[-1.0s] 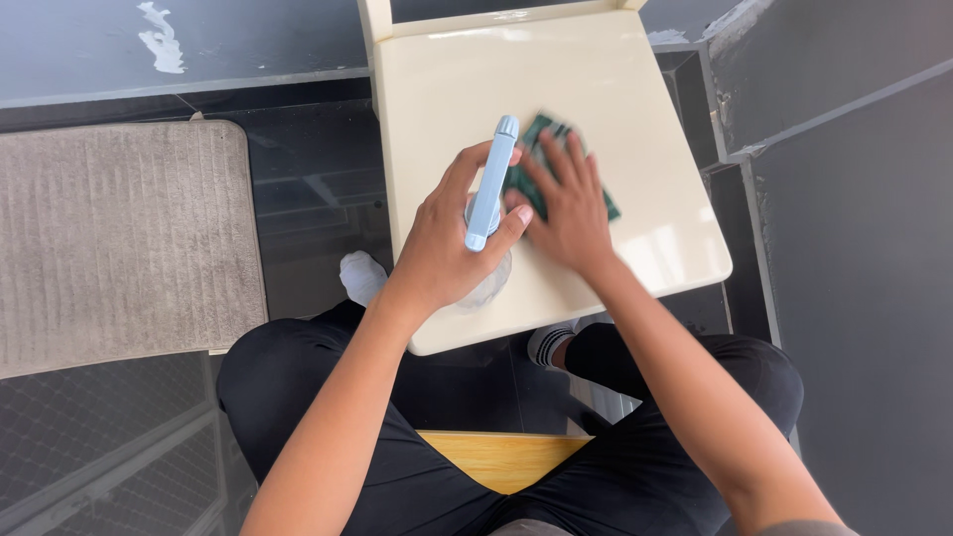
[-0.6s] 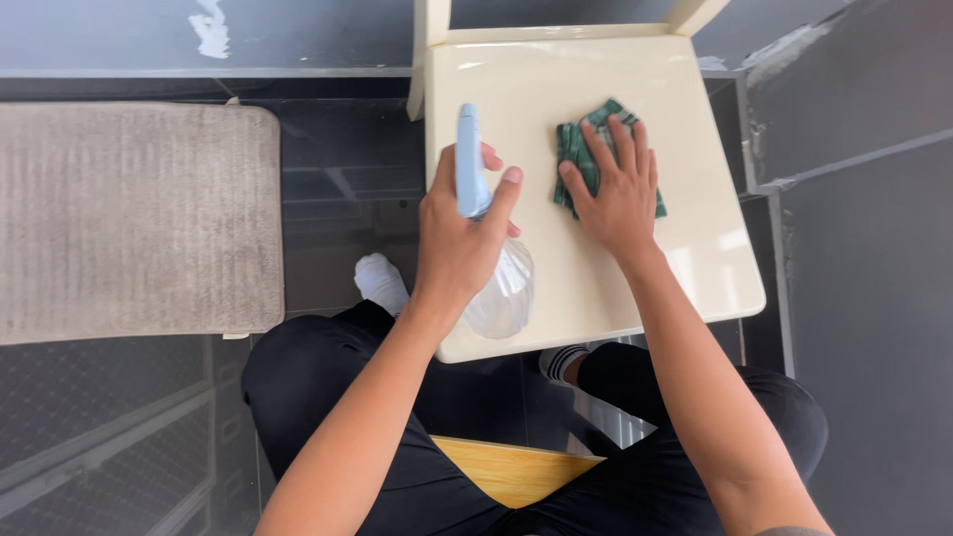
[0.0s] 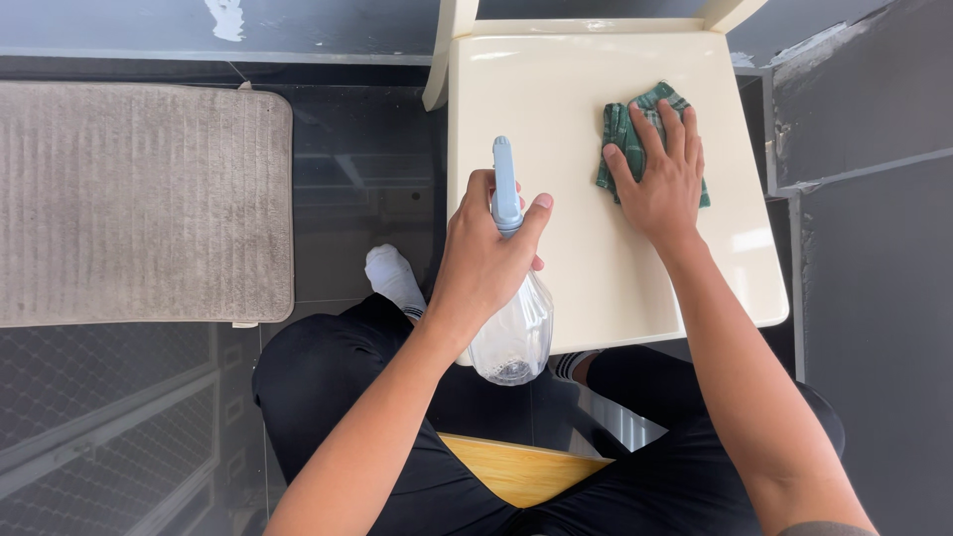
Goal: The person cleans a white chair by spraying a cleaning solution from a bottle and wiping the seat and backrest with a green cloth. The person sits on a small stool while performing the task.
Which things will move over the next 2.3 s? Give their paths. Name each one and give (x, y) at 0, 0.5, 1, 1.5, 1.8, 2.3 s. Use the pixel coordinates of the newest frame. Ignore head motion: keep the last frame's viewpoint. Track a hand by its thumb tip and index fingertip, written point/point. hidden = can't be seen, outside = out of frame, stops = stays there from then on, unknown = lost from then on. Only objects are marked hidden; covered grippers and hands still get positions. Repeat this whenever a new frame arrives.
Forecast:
clear spray bottle with blue nozzle: (509, 275) (441, 267) (416, 254) (418, 256) (402, 235) (372, 245)
green patterned cloth: (651, 144) (574, 160) (557, 120) (551, 115) (516, 92) (492, 274)
left hand: (549, 197)/(517, 196) (484, 187)/(466, 187) (463, 186)/(459, 194) (456, 188)/(450, 199) (435, 160)/(426, 165) (403, 171)/(397, 176)
right hand: (608, 151)/(634, 111) (535, 181)/(547, 132) (512, 134)/(526, 88) (509, 132)/(521, 87) (485, 98)/(486, 63) (470, 300)/(450, 277)

